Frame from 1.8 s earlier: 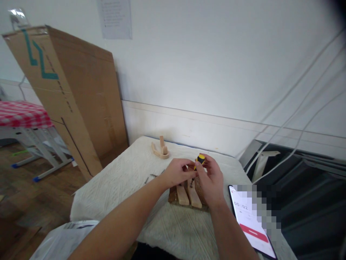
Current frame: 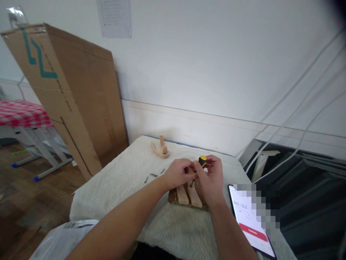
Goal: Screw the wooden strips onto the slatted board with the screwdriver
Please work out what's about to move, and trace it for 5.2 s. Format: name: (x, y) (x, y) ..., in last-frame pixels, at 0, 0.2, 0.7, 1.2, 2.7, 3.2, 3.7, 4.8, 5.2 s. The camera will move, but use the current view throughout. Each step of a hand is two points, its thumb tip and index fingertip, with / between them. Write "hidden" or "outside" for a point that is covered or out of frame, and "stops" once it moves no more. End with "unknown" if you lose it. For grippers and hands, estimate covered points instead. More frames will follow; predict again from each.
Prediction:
left hand: (199, 175)/(197, 172) (200, 174)/(196, 176) (197, 175)/(196, 175) (197, 176)/(194, 174) (198, 179)/(195, 183) (204, 177)/(194, 183) (203, 178)/(194, 181) (204, 171)/(199, 168) (207, 171)/(206, 176)
right hand: (196, 162)/(204, 156) (202, 162)/(201, 152) (198, 162)/(200, 155) (195, 163)/(203, 159) (195, 170)/(191, 169) (201, 172)/(199, 173) (202, 171)/(198, 170) (198, 176)/(195, 178) (200, 175)/(198, 183)

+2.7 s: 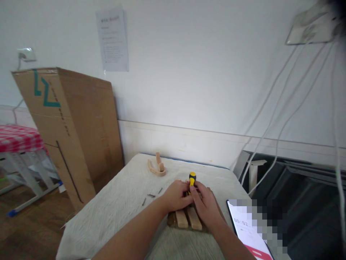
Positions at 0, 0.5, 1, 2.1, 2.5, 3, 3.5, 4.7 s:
yellow and black screwdriver: (192, 181) (199, 181) (197, 181) (192, 181) (198, 182) stops
left hand: (195, 195)/(193, 200) (200, 194)/(192, 200) (199, 194)/(191, 198) (200, 187)/(195, 184) (202, 187)/(202, 193) (197, 185)/(197, 185) (199, 186)/(199, 189) (197, 182)/(196, 184)
right hand: (192, 187)/(188, 186) (197, 189)/(196, 189) (198, 188)/(194, 187) (195, 193)/(193, 196) (197, 192)/(196, 200) (194, 192)/(196, 200) (194, 192)/(194, 197) (196, 191)/(192, 192)

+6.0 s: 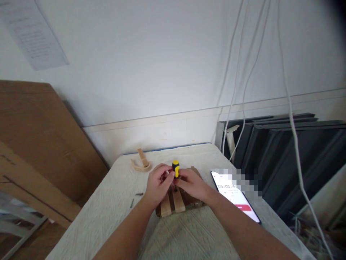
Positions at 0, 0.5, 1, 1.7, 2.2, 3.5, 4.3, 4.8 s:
yellow and black screwdriver: (176, 170) (166, 171) (171, 170) (178, 171) (171, 171) (173, 170) stops
left hand: (174, 172)/(175, 172) (173, 172)/(173, 172) (176, 174)/(175, 178) (175, 174)/(177, 173) (174, 175)/(175, 178) (174, 174)/(172, 172) (168, 170)/(169, 180) (164, 167)/(166, 178)

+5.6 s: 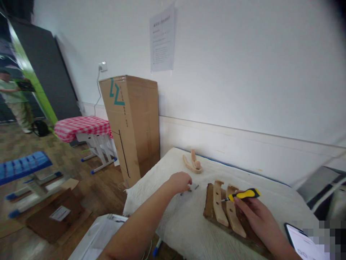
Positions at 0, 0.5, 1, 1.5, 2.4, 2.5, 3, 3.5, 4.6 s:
yellow and black screwdriver: (242, 195) (267, 194) (297, 196) (267, 191) (265, 192) (262, 194) (252, 195) (256, 192) (268, 198)
curved wooden strip: (189, 167) (189, 167) (189, 167) (189, 167) (196, 169) (194, 168) (202, 173) (216, 173) (251, 226)
small dark screw: hidden hidden (258, 193) (252, 188) hidden hidden hidden hidden hidden
left hand: (189, 189)/(191, 186) (194, 187)/(194, 190) (257, 193)/(257, 196) (255, 190)/(257, 190) (196, 163)/(196, 161) (195, 167)/(195, 161) (204, 175)/(201, 177) (233, 162)/(232, 163) (268, 217)/(256, 214)
right hand: (234, 201)/(234, 200) (258, 195)/(258, 201) (287, 194)/(279, 194) (260, 192)/(253, 188) (260, 192)/(256, 190) (257, 193)/(255, 191) (248, 197)/(245, 194) (259, 198)/(253, 192) (258, 196)/(254, 199)

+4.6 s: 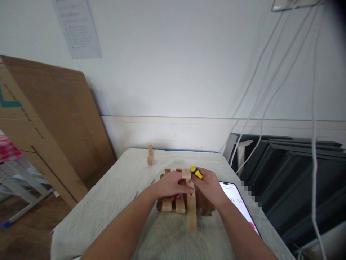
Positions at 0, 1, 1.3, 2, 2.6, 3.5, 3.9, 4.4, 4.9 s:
yellow and black screwdriver: (197, 173) (201, 167) (200, 165) (195, 172) (192, 176) (209, 164) (205, 166) stops
curved wooden strip: (191, 202) (193, 193) stops
left hand: (195, 191)/(190, 191) (185, 171)/(185, 175) (189, 172)/(191, 168) (186, 172)/(191, 173) (183, 171)/(190, 169) (188, 172)/(190, 171) stops
right hand: (191, 174)/(190, 178) (199, 169)/(196, 171) (196, 168)/(196, 169) (191, 177)/(191, 179) (190, 180)/(187, 178) (204, 160)/(203, 167) (199, 162)/(199, 167) stops

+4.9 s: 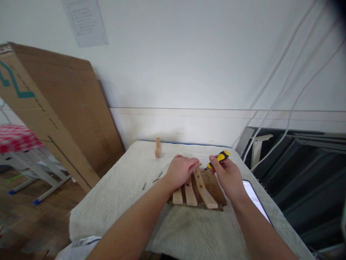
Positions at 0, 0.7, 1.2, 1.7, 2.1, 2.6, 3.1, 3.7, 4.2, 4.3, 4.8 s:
yellow and black screwdriver: (217, 160) (217, 160) (215, 161) (213, 178) (212, 171) (208, 172) (205, 174) (205, 175) (214, 165) stops
right hand: (210, 156)/(209, 161) (210, 156)/(209, 160) (207, 157)/(207, 161) (213, 181)/(205, 180) (210, 175)/(204, 173) (204, 174)/(195, 168) (208, 176)/(199, 172) (205, 177)/(197, 176) (207, 161)/(205, 163) (206, 160)/(205, 163) (203, 162)/(204, 165)

